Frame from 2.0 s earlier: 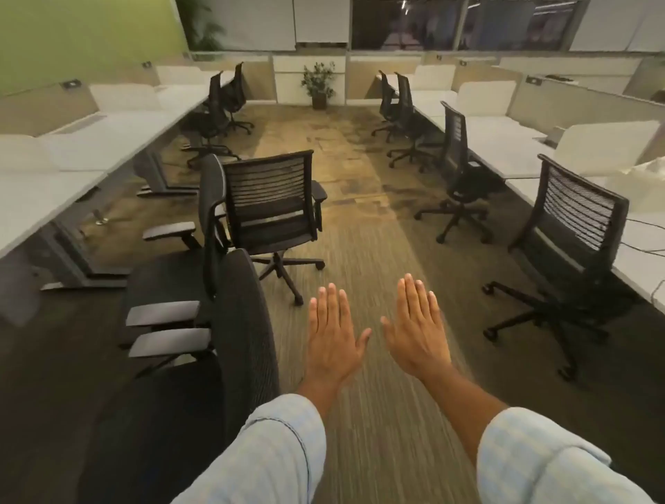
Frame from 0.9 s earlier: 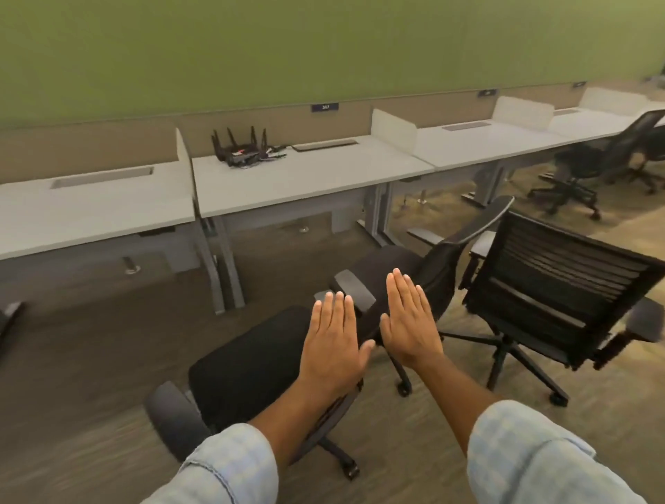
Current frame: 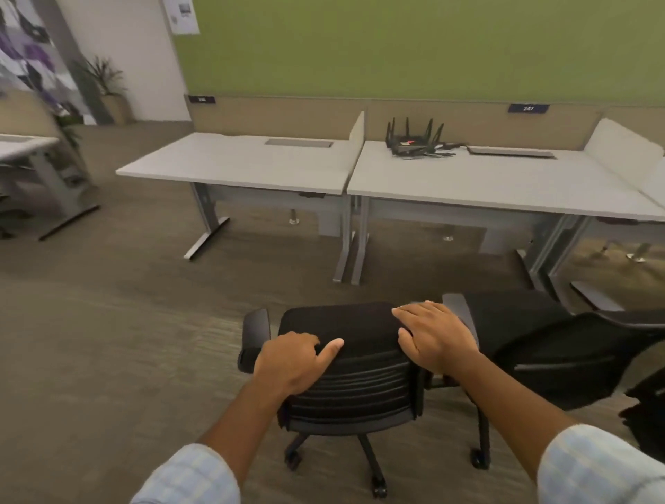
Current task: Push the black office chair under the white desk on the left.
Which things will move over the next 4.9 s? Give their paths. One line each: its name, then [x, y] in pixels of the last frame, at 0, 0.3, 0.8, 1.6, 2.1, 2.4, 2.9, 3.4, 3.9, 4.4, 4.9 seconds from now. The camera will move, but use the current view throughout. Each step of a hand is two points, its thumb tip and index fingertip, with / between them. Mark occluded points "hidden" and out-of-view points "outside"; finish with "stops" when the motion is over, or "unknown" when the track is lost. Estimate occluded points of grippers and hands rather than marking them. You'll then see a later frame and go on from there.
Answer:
black office chair: [348, 369] [347, 364] [333, 325] [285, 266] [264, 240] [255, 223] [247, 209] [236, 198] [237, 196] [287, 249] [287, 249]
left hand: [342, 340]/[313, 354] [336, 327]/[309, 344] [316, 289]/[298, 306] [264, 228]/[251, 246] [239, 202]/[231, 217] [230, 182]/[226, 197] [215, 165]/[217, 181] [216, 157]/[215, 171] [216, 156]/[207, 168] [219, 162]/[216, 160] [246, 187]/[245, 174]
right hand: [398, 324]/[393, 305] [391, 316]/[388, 302] [363, 280]/[373, 294] [297, 223]/[307, 238] [269, 197]/[281, 211] [258, 183]/[268, 196] [243, 171]/[250, 183] [240, 161]/[245, 172] [242, 159]/[249, 171] [234, 166]/[250, 158] [264, 189]/[283, 181]

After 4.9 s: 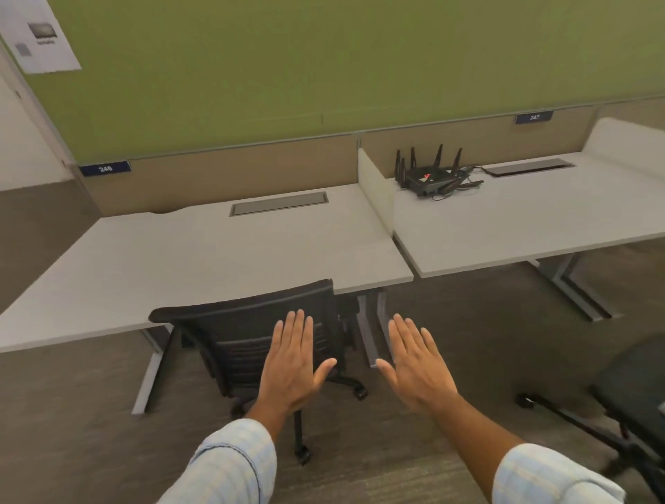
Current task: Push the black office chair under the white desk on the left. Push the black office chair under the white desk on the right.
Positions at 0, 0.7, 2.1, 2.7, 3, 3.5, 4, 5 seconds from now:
black office chair with grey armrests: [634, 395] [634, 395] [634, 395] outside outside outside outside [633, 311]
left hand: [340, 361]/[311, 324] outside outside outside outside outside outside outside
right hand: [386, 359]/[402, 323] outside outside outside outside outside outside outside

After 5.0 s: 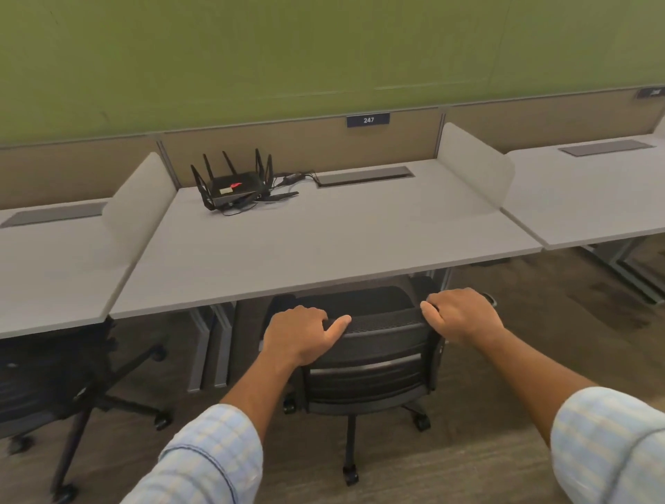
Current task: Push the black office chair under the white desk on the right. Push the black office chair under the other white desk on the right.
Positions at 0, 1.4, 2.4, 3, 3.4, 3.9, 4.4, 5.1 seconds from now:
black office chair with grey armrests: [366, 353] [369, 315] [380, 307] stops
left hand: [348, 313]/[324, 327] [347, 265]/[329, 290] [465, 428]/[447, 367] outside outside outside outside outside
right hand: [423, 299]/[443, 316] [411, 256]/[420, 265] [513, 441]/[564, 410] outside unknown

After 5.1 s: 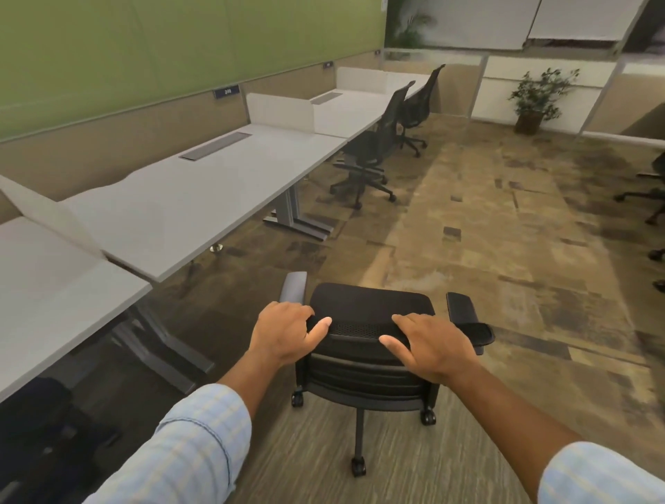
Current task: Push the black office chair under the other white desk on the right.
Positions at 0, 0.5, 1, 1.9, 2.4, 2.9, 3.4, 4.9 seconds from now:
black office chair with slatted back: [369, 353] [355, 299] [340, 256] [304, 224] [299, 215] [299, 208] stops
left hand: [329, 313]/[303, 331] [327, 253]/[306, 273] [321, 211]/[305, 230] [296, 174]/[284, 192] [294, 163]/[285, 181] [297, 159]/[289, 176] [297, 159]/[291, 176] [303, 185]/[276, 180]
right hand: [384, 336]/[396, 315] [371, 255]/[376, 252] [357, 201]/[359, 215] [319, 165]/[326, 175] [311, 153]/[317, 162] [310, 147]/[318, 155] [312, 147]/[319, 156] [299, 173]/[290, 161]

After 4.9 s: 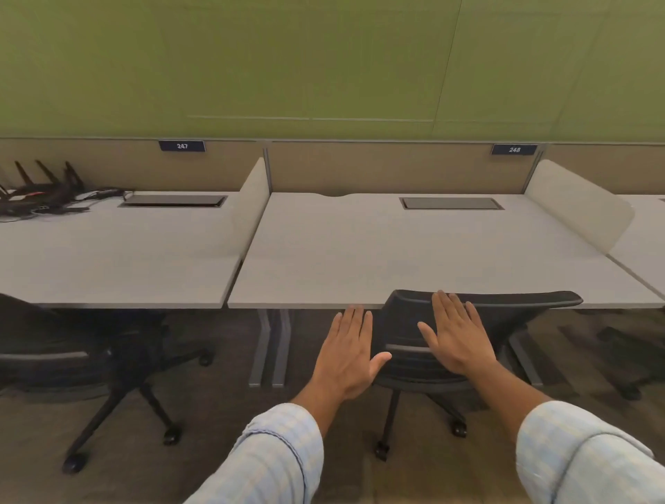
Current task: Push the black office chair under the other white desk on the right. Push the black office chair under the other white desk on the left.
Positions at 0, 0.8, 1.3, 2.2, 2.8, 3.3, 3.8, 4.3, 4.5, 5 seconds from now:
black office chair with grey armrests: [73, 348] [73, 348] [73, 348] [73, 348] [73, 348] [73, 348] [73, 348] [73, 348] [73, 348] outside
left hand: [392, 349]/[369, 309] [454, 313]/[431, 285] [452, 314]/[430, 282] [256, 379]/[228, 342] outside outside outside outside outside outside
right hand: [424, 321]/[438, 292] [493, 302]/[498, 287] [486, 303]/[498, 284] [289, 371]/[304, 325] [9, 475]/[38, 407] outside outside outside outside outside

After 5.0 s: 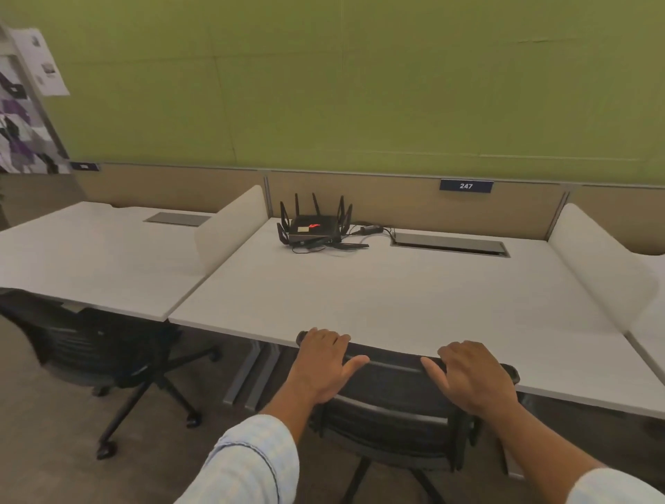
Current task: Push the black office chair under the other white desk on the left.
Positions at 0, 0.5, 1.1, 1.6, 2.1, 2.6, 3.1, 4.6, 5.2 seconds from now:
black office chair with grey armrests: [393, 410] [395, 404] [384, 394] [384, 394] [384, 394] hidden hidden hidden hidden
left hand: [367, 355]/[347, 339] [369, 352]/[349, 336] [361, 352]/[343, 332] [296, 348]/[275, 320] [179, 360]/[162, 338] [25, 385]/[16, 367] outside outside outside
right hand: [424, 354]/[453, 375] [425, 350]/[450, 369] [383, 344]/[390, 316] [305, 335]/[311, 304] [208, 345]/[215, 312] [71, 370]/[88, 334] outside outside outside

